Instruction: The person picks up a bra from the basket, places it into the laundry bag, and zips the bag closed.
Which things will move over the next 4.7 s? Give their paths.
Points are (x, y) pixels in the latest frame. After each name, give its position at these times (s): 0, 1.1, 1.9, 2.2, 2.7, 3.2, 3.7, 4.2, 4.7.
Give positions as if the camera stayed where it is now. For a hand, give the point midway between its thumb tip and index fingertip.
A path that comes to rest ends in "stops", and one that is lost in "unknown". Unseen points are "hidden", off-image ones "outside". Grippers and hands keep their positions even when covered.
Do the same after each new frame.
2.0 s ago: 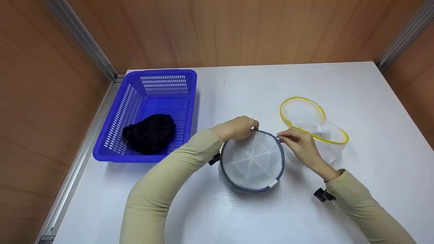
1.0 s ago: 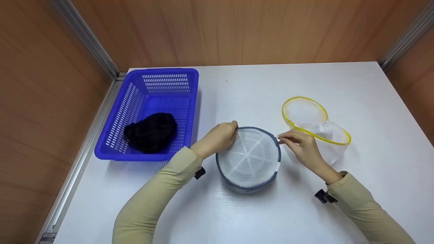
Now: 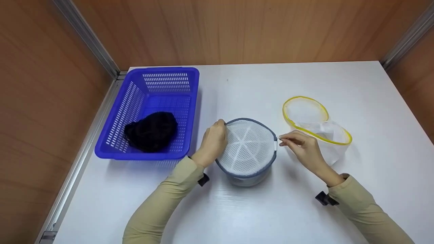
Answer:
gray-rimmed mesh laundry bag: (247, 151) (250, 152) (252, 142) (252, 131) (252, 111) (249, 97) (247, 89) stops
left hand: (220, 129) (218, 140) (221, 134) (221, 124) (222, 105) (221, 94) (220, 88) stops
right hand: (279, 140) (277, 143) (280, 134) (279, 124) (276, 104) (273, 89) (271, 82) stops

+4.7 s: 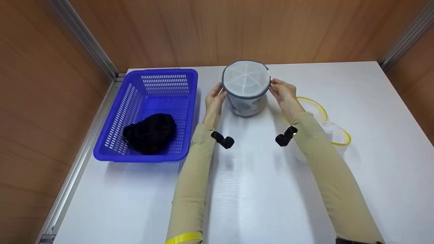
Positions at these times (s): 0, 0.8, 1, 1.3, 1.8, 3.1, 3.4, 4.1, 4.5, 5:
yellow-rimmed mesh laundry bag: (332, 133) (332, 133) (332, 133) (332, 133) (332, 133) (317, 136) (317, 139) (307, 142) (299, 144) (282, 147)
left hand: (220, 88) (224, 95) (231, 97) (256, 109) (280, 121) (301, 133) (298, 137) (282, 133) (272, 132) (255, 135)
right hand: (270, 83) (283, 84) (288, 86) (300, 94) (327, 100) (336, 128) (335, 129) (334, 129) (327, 130) (310, 132)

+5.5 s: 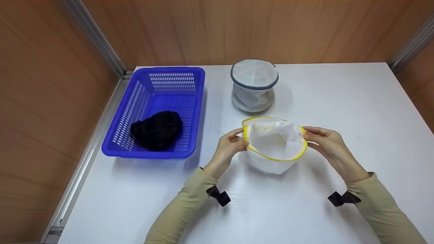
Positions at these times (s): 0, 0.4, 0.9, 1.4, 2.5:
yellow-rimmed mesh laundry bag: (274, 145) (264, 147) (261, 148) stops
left hand: (244, 136) (234, 139) (231, 141) (228, 143) (197, 133)
right hand: (300, 133) (289, 134) (284, 135) stops

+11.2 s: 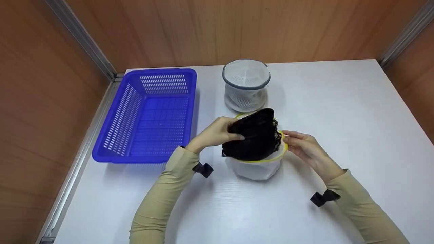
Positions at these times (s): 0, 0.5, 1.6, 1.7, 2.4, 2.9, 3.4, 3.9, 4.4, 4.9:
yellow-rimmed mesh laundry bag: (256, 160) (257, 156) (260, 149) stops
black bra: (254, 136) (256, 148) (264, 152) (266, 150) (265, 151) (257, 152) stops
left hand: (241, 137) (245, 146) (254, 150) (255, 150) (259, 158) (244, 147) (226, 146) (228, 148) (222, 147) (223, 147)
right hand: (280, 136) (281, 136) (281, 135) (281, 135) (282, 135) (284, 134) (283, 134) (284, 133) (288, 132) (288, 132)

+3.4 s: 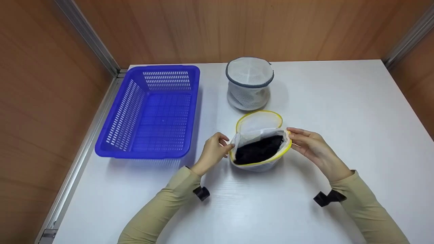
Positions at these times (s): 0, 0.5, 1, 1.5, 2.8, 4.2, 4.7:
left hand: (228, 143) (229, 146) (223, 145) (225, 145) (229, 131) (232, 123) (233, 134)
right hand: (285, 133) (287, 132) (290, 131) (290, 131) (275, 125) (285, 116) (289, 127)

